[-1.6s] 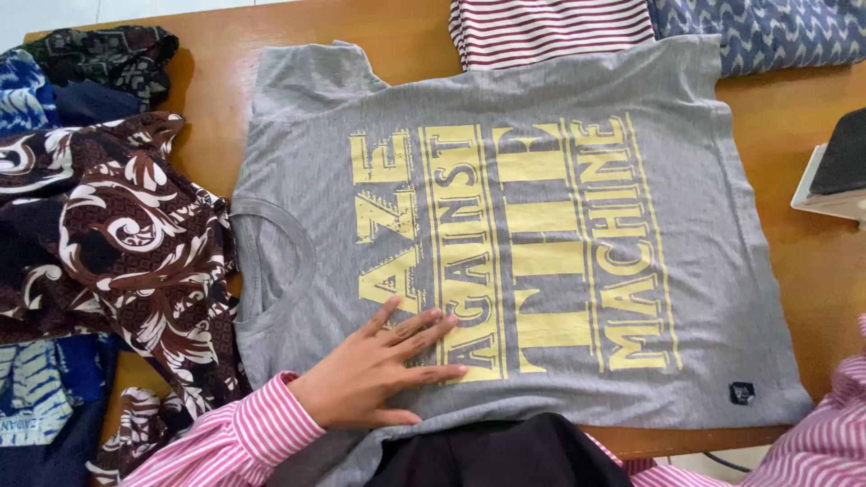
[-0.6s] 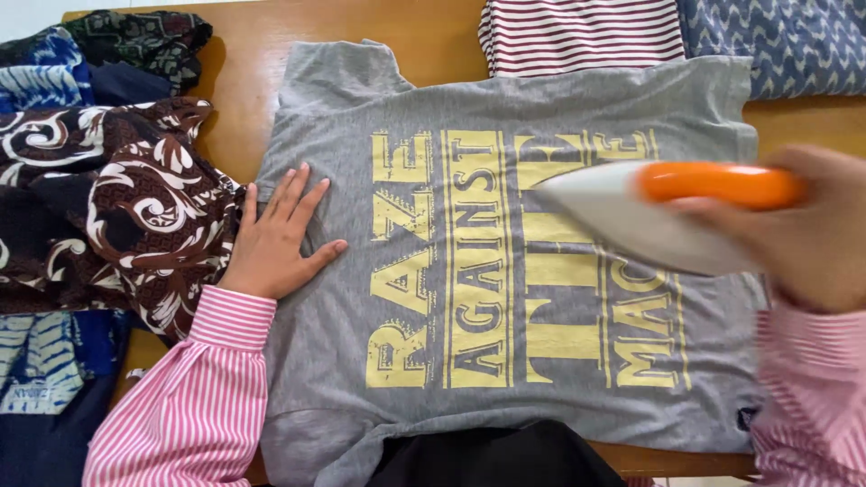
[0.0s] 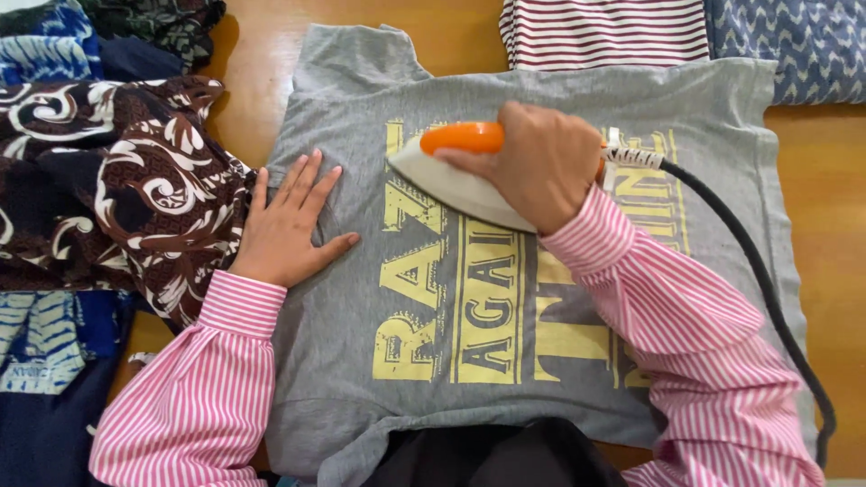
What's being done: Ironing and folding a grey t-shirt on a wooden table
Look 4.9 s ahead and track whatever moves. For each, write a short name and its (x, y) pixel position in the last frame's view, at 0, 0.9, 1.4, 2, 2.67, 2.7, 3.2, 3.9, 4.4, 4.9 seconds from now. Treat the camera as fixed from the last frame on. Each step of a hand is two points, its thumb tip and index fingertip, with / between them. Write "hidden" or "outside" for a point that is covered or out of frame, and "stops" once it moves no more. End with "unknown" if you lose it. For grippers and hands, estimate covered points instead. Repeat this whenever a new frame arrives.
white iron with orange handle: (484, 173) (475, 190) (469, 184) (530, 174) (600, 161) (598, 166) (629, 156) (661, 166) (663, 154) (646, 153)
left hand: (355, 238)/(336, 169) (360, 244)/(313, 155) stops
right hand: (436, 155)/(515, 153) (434, 191)/(487, 156) (422, 179)/(485, 153) (487, 158)/(553, 148) (557, 135)/(636, 144) (555, 145)/(633, 151) (589, 135)/(669, 139) (644, 151)/(700, 145) (643, 129)/(701, 131) (621, 123)/(676, 117)

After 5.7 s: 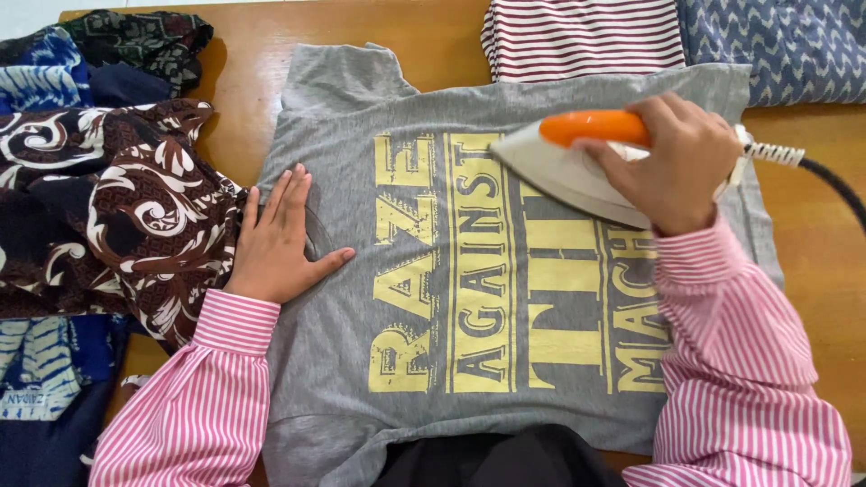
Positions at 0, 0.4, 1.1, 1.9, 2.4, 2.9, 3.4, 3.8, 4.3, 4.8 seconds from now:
white iron with orange handle: (602, 160) (578, 207) (532, 252) (529, 223) (504, 281) (482, 319) (550, 309) (632, 310) (654, 261) (655, 213)
left hand: (350, 254)/(305, 174) (349, 252)/(308, 178) (348, 247)/(312, 176) (342, 330)/(354, 221) stops
right hand: (573, 136)/(629, 123) (552, 192)/(593, 174) (500, 253)/(550, 225) (496, 216)/(555, 196) (473, 297)/(525, 269) (446, 351)/(497, 315) (518, 322)/(575, 301) (612, 299)/(676, 295) (636, 238)/(701, 249) (647, 186)/(697, 176)

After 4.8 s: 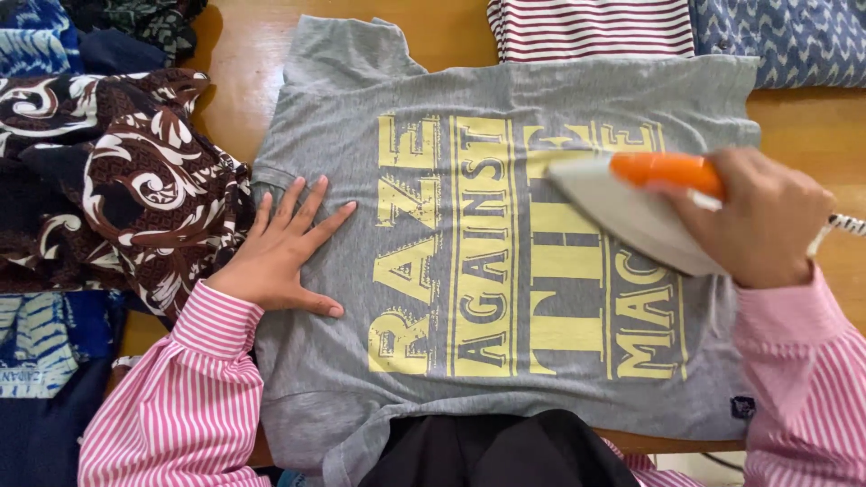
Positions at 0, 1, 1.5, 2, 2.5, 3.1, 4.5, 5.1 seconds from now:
white iron with orange handle: (663, 204) (601, 178) (631, 177) (690, 166) (694, 151) (668, 217) (696, 262) (695, 308)
left hand: (337, 317)/(349, 206) (381, 168)/(362, 110) (380, 168)/(362, 111) (380, 169)/(362, 111) (381, 168)/(362, 110) (380, 167)/(362, 111) (347, 337)/(363, 234) (323, 355)/(330, 232)
right hand: (656, 176)/(708, 167) (581, 154)/(621, 133) (617, 158)/(657, 146) (677, 148)/(734, 136) (682, 127)/(737, 114) (656, 197)/(710, 185) (684, 257)/(729, 227) (688, 317)/(735, 297)

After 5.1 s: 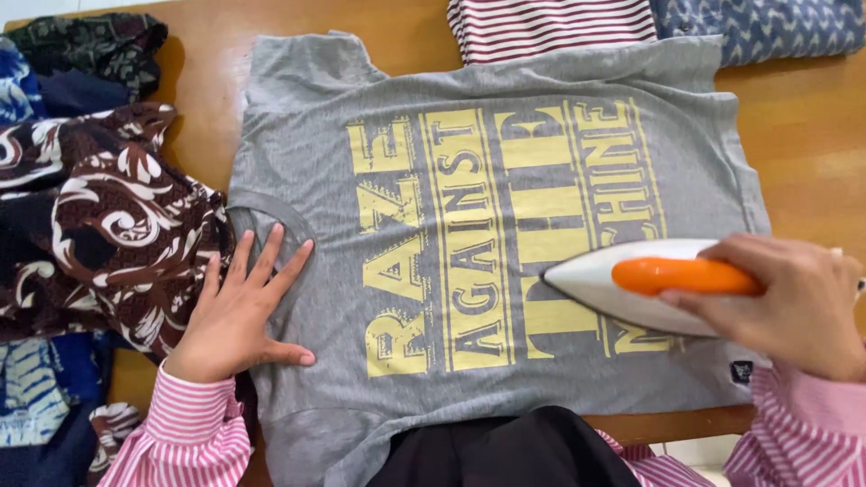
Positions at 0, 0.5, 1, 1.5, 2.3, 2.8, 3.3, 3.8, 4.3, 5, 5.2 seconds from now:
white iron with orange handle: (670, 284) (626, 278) (426, 332) (411, 285) (398, 164) (370, 133) (348, 134) (329, 146) (481, 141) (634, 186) (650, 148)
left hand: (313, 367)/(307, 246) (311, 375)/(308, 244) (309, 374)/(306, 246) (306, 381)/(301, 247) (304, 384)/(301, 249) stops
right hand: (664, 293)/(707, 269) (614, 277)/(656, 257) (389, 378)/(446, 335) (373, 311)/(430, 274) (353, 145)/(412, 131) (322, 109)/(380, 98) (286, 122)/(344, 99) (275, 139)/(328, 117) (442, 119)/(495, 107) (632, 184)/(669, 155) (645, 130)/(697, 119)

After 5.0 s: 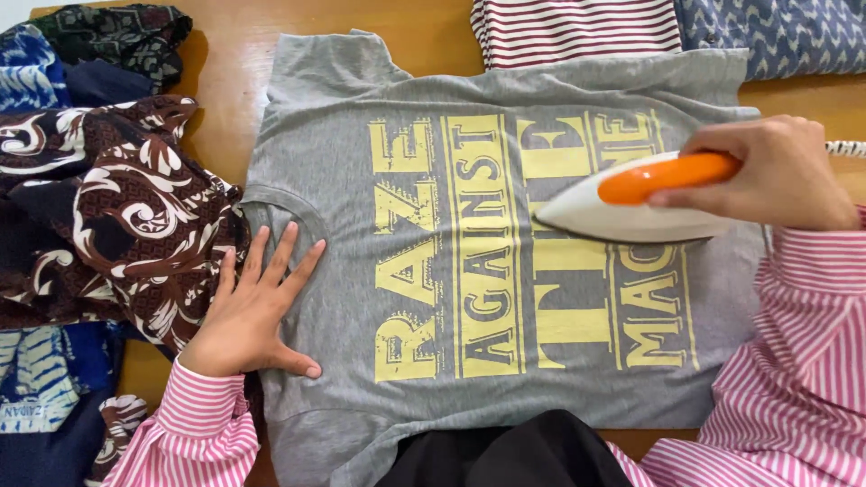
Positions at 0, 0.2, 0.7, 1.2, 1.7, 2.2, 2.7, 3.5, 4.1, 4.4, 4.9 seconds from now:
white iron with orange handle: (656, 198) (673, 160) (613, 229) (627, 213) (589, 245) (525, 267) (659, 260) (530, 264) (644, 273) (541, 301) (610, 311)
right hand: (654, 195)/(693, 168) (669, 143)/(722, 134) (598, 232)/(637, 212) (602, 217)/(648, 191) (556, 262)/(612, 238) (488, 291)/(540, 254) (630, 258)/(690, 245) (491, 279)/(555, 257) (629, 259)/(682, 265) (506, 318)/(574, 303) (594, 330)/(635, 306)

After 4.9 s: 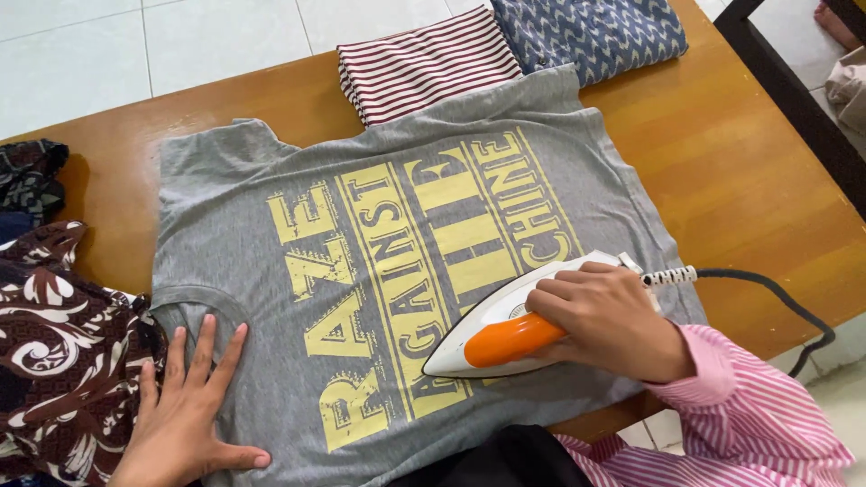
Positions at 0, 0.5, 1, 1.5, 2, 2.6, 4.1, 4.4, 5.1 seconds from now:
white iron with orange handle: (528, 326) (443, 311) (491, 208) (442, 174) (452, 182) (549, 202) (719, 136) (695, 152) (695, 152)
left hand: (268, 466)/(239, 328) (264, 472)/(237, 332) (265, 479)/(237, 338) (264, 481)/(233, 339) (264, 483)/(234, 341) (266, 480)/(235, 339) (256, 474)/(228, 333) (235, 378)/(198, 291) (229, 162)/(214, 152)
right hand: (519, 347)/(547, 316) (425, 316)/(460, 293) (470, 204)/(516, 179) (414, 170)/(467, 145) (430, 178)/(486, 153) (535, 188)/(600, 180) (760, 153)/(746, 156) (723, 166)/(731, 169) (557, 97)/(548, 95)

